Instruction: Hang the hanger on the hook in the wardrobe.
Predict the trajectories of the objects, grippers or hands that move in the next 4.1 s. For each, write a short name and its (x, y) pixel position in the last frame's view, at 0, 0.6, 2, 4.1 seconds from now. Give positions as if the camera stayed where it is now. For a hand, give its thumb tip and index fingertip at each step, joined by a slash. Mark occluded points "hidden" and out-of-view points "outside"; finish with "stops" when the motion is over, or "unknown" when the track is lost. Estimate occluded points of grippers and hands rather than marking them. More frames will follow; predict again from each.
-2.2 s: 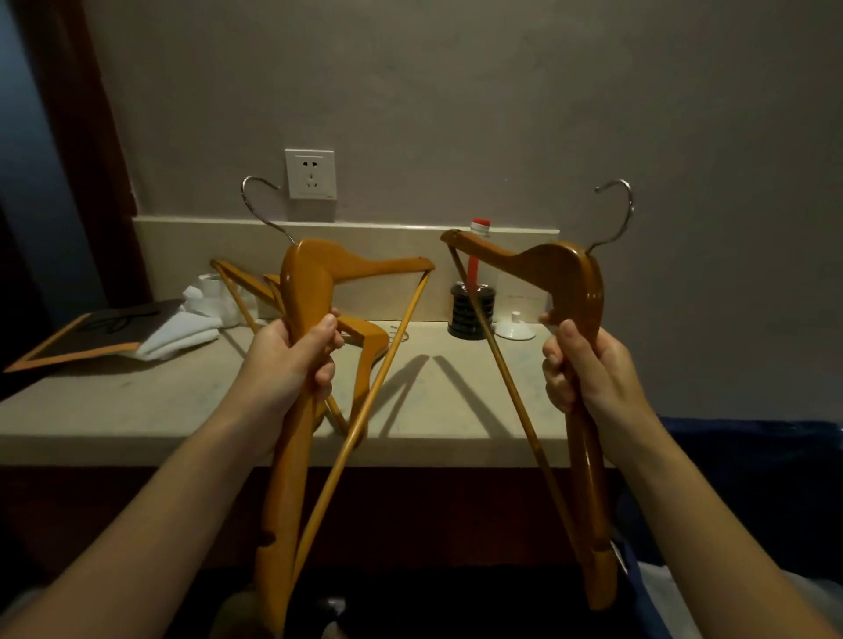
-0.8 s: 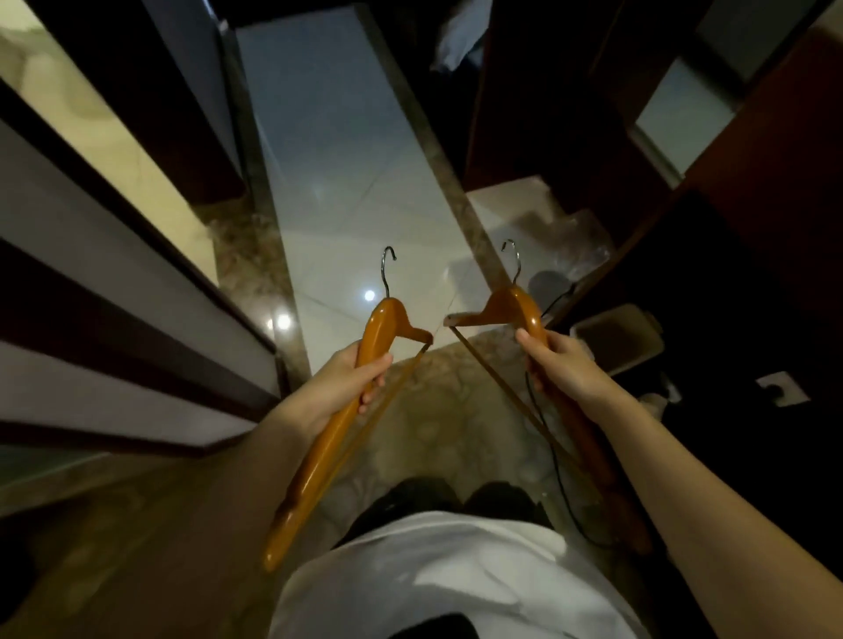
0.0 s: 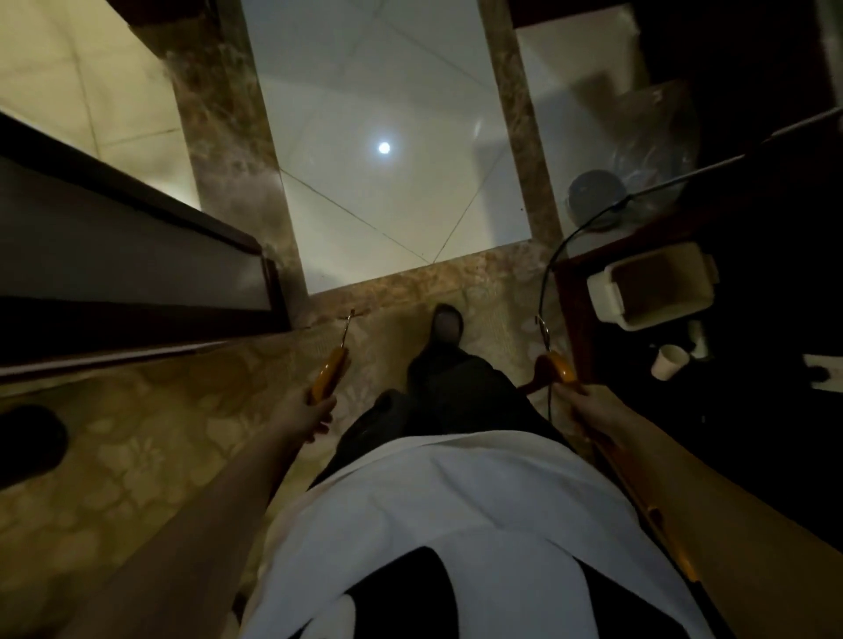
wooden hanger with metal hook: (335, 365) (330, 230) outside outside
wooden hanger with metal hook: (553, 369) (509, 120) outside outside
left hand: (333, 399)/(330, 394) (328, 260)/(325, 260) outside outside
right hand: (551, 386)/(556, 397) (517, 147)/(519, 166) outside outside

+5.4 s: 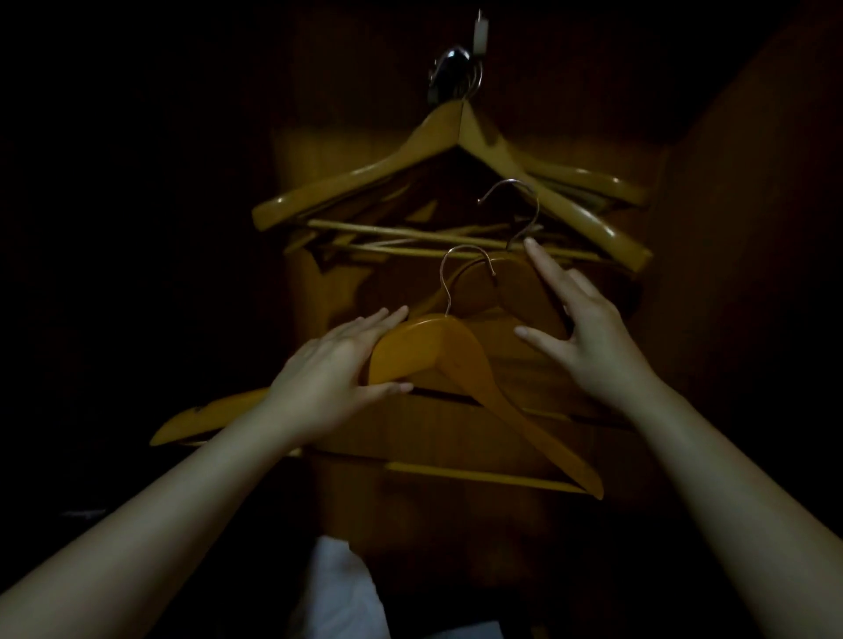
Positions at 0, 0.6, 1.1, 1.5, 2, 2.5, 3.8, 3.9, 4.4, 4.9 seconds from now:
wooden hanger with metal hook: (440, 343) (465, 133) (416, 161) (422, 185) (418, 180) (458, 215) (590, 519) (609, 517) (682, 403) (575, 115)
wooden hanger with metal hook: (511, 277) (523, 91) (459, 118) stops
left hand: (415, 387)/(410, 294) (429, 186)/(424, 99) (383, 194)/(382, 130) (390, 214)/(384, 132) (382, 216)/(376, 145) (432, 272)/(427, 252) (529, 575)/(508, 498) (556, 578)/(529, 480) (603, 424)/(604, 339) (514, 158)/(498, 108)
right hand: (513, 329)/(531, 232) (523, 149)/(547, 48) (465, 157)/(464, 119) (469, 157)/(484, 80) (455, 172)/(470, 120) (475, 263)/(489, 181) (574, 528)/(565, 496) (592, 519)/(578, 491) (655, 434)/(663, 342) (569, 175)/(593, 75)

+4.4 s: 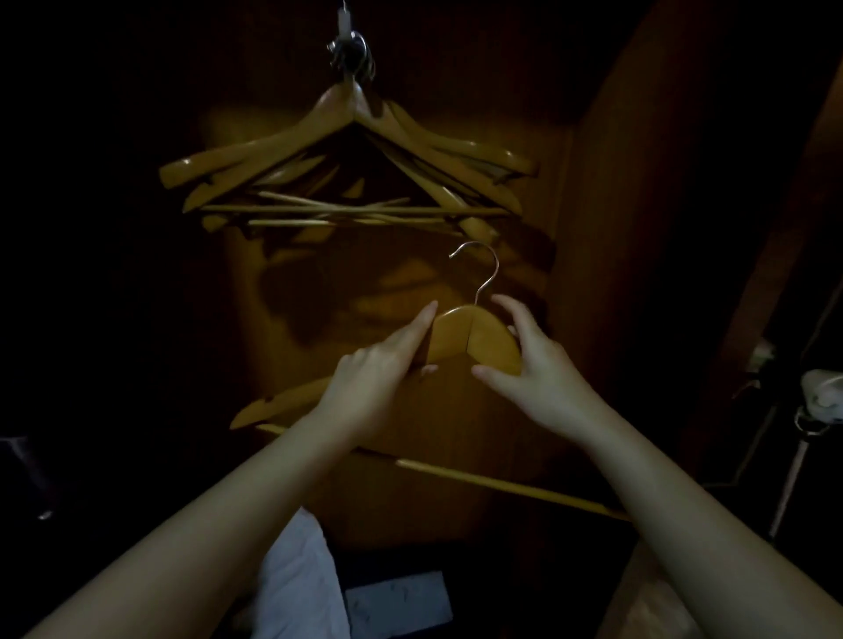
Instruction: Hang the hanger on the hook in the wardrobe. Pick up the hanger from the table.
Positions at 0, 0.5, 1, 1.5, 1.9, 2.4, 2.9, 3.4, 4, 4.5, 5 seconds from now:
wooden hanger with metal hook: (469, 332) (390, 99) (334, 90) (337, 96) (310, 89) (322, 113) hidden hidden hidden hidden hidden
left hand: (436, 358)/(435, 288) (364, 136)/(352, 92) (315, 117)/(306, 95) (324, 130)/(307, 94) (317, 163)/(326, 119) (393, 385)/(419, 361) outside outside outside outside outside
right hand: (472, 364)/(487, 291) (407, 151)/(417, 65) (360, 127)/(358, 80) (363, 134)/(369, 91) (367, 161)/(370, 138) (453, 401)/(462, 381) outside unknown

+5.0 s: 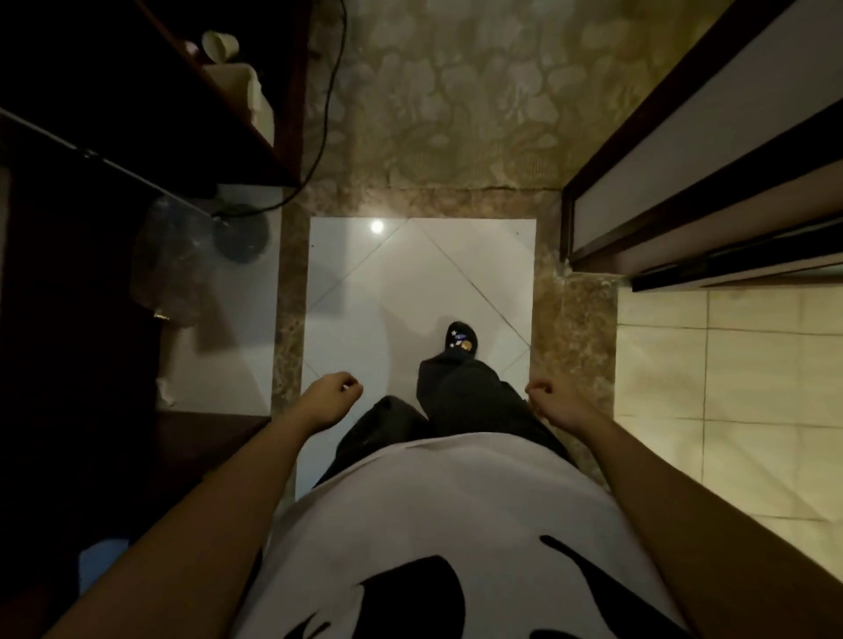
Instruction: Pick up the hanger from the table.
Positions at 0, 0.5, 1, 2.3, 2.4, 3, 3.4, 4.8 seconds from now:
left hand: (360, 385)/(358, 390) (437, 171)/(436, 186) (357, 80)/(360, 101) outside outside outside unknown
right hand: (534, 390)/(522, 396) (581, 249)/(579, 269) outside outside outside outside unknown

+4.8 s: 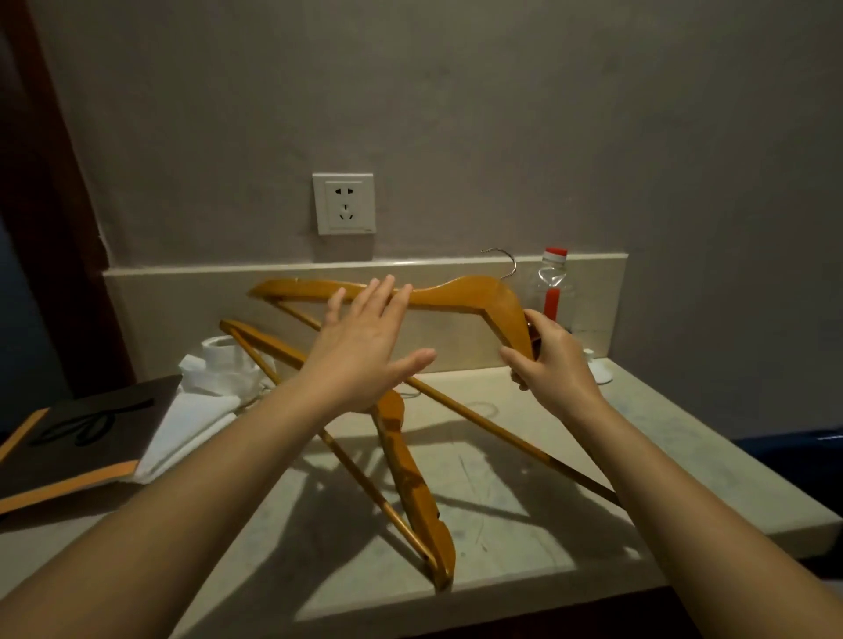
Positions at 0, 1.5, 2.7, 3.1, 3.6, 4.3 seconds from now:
wooden hanger with metal hook: (490, 298) (314, 277) (372, 355) hidden hidden hidden
wooden hanger with metal hook: (387, 407) (390, 400) (609, 392) outside hidden hidden
left hand: (433, 345)/(412, 274) (299, 342)/(301, 338) (394, 486)/(399, 486) unknown
right hand: (497, 345)/(509, 310) (379, 428)/(409, 381) (631, 431)/(602, 465) outside outside unknown

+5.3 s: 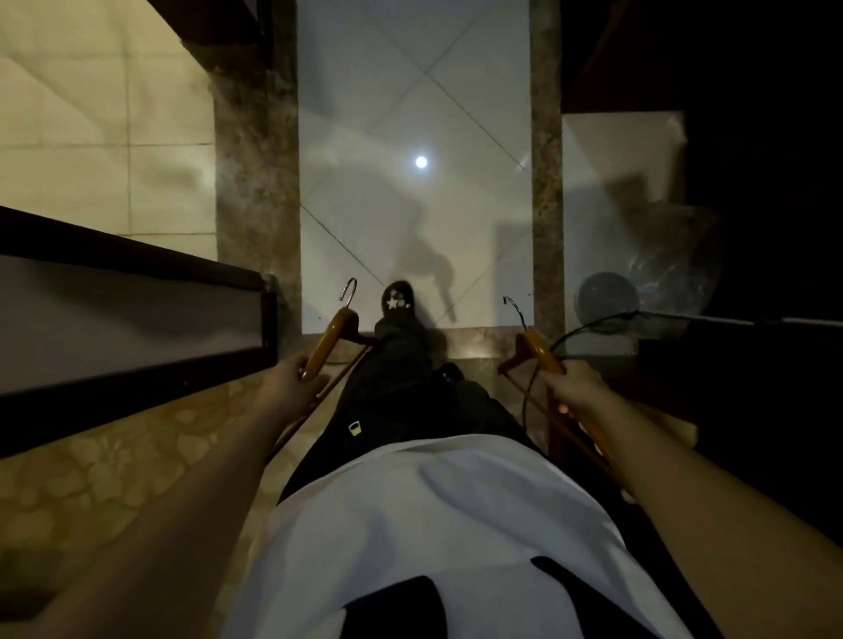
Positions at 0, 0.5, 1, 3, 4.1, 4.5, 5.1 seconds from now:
wooden hanger with metal hook: (344, 324) (305, 200) outside outside hidden hidden hidden
wooden hanger with metal hook: (531, 344) (490, 113) (555, 52) outside hidden hidden hidden
left hand: (326, 375)/(320, 362) (276, 244)/(272, 241) (342, 1)/(337, 3) outside unknown
right hand: (534, 366)/(539, 379) (499, 142)/(502, 165) (562, 60)/(565, 94) outside unknown

